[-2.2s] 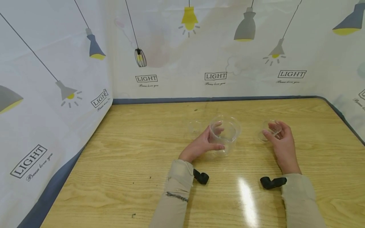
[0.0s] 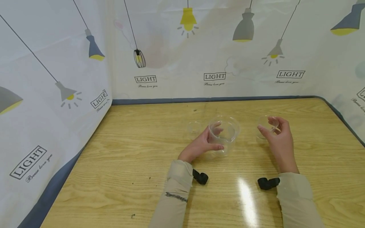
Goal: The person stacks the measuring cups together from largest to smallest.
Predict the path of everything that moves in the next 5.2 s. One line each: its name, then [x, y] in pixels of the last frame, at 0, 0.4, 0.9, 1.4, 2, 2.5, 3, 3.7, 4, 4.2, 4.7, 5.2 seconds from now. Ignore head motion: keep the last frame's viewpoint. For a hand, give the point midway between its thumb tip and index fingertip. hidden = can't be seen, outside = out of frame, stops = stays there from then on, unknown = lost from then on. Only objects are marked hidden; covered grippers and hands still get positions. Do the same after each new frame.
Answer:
medium clear plastic measuring cup: [266, 129] [266, 127] [269, 125] [269, 124] [266, 122] [263, 121] [261, 120] [261, 119] [261, 119] [262, 119] [261, 119] [259, 119]
right hand: [262, 121] [262, 120] [264, 119] [264, 117] [262, 116] [258, 115] [256, 113] [257, 113] [257, 113] [256, 112] stops

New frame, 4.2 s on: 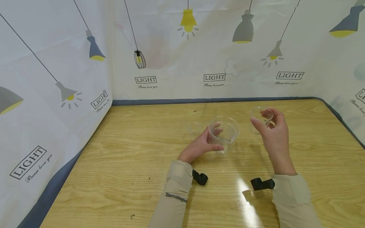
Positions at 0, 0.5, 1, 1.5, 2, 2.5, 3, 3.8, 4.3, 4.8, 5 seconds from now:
medium clear plastic measuring cup: [261, 120] [261, 120] [258, 119] [253, 119] [252, 119] [248, 119] [242, 120] [236, 121] [232, 123] [230, 124] [229, 125]
right hand: [256, 113] [256, 113] [253, 113] [249, 112] [248, 112] [243, 114] [238, 115] [231, 117] [228, 118] [226, 119] [226, 120]

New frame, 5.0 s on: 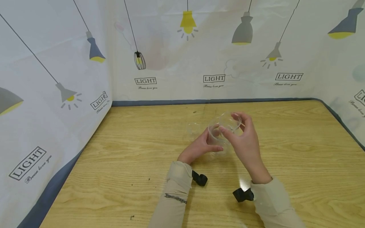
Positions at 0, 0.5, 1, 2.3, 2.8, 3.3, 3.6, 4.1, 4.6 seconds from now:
medium clear plastic measuring cup: [229, 125] [228, 126] [226, 127] [224, 130] stops
right hand: [226, 120] [225, 121] [223, 122] [220, 126] stops

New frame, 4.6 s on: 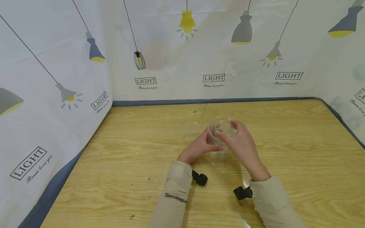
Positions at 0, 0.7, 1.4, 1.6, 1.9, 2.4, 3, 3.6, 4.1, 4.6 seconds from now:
right hand: [222, 125] [221, 126] [220, 128] stops

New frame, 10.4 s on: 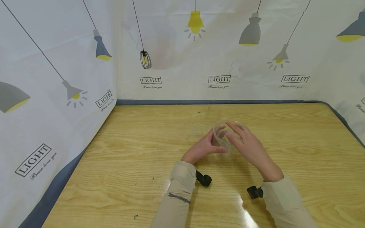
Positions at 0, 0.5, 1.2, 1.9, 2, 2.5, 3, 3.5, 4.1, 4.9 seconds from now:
right hand: [225, 127] [227, 126] [231, 127] [232, 130] [232, 130] [233, 132] [233, 133] [232, 133] [231, 133] [230, 136]

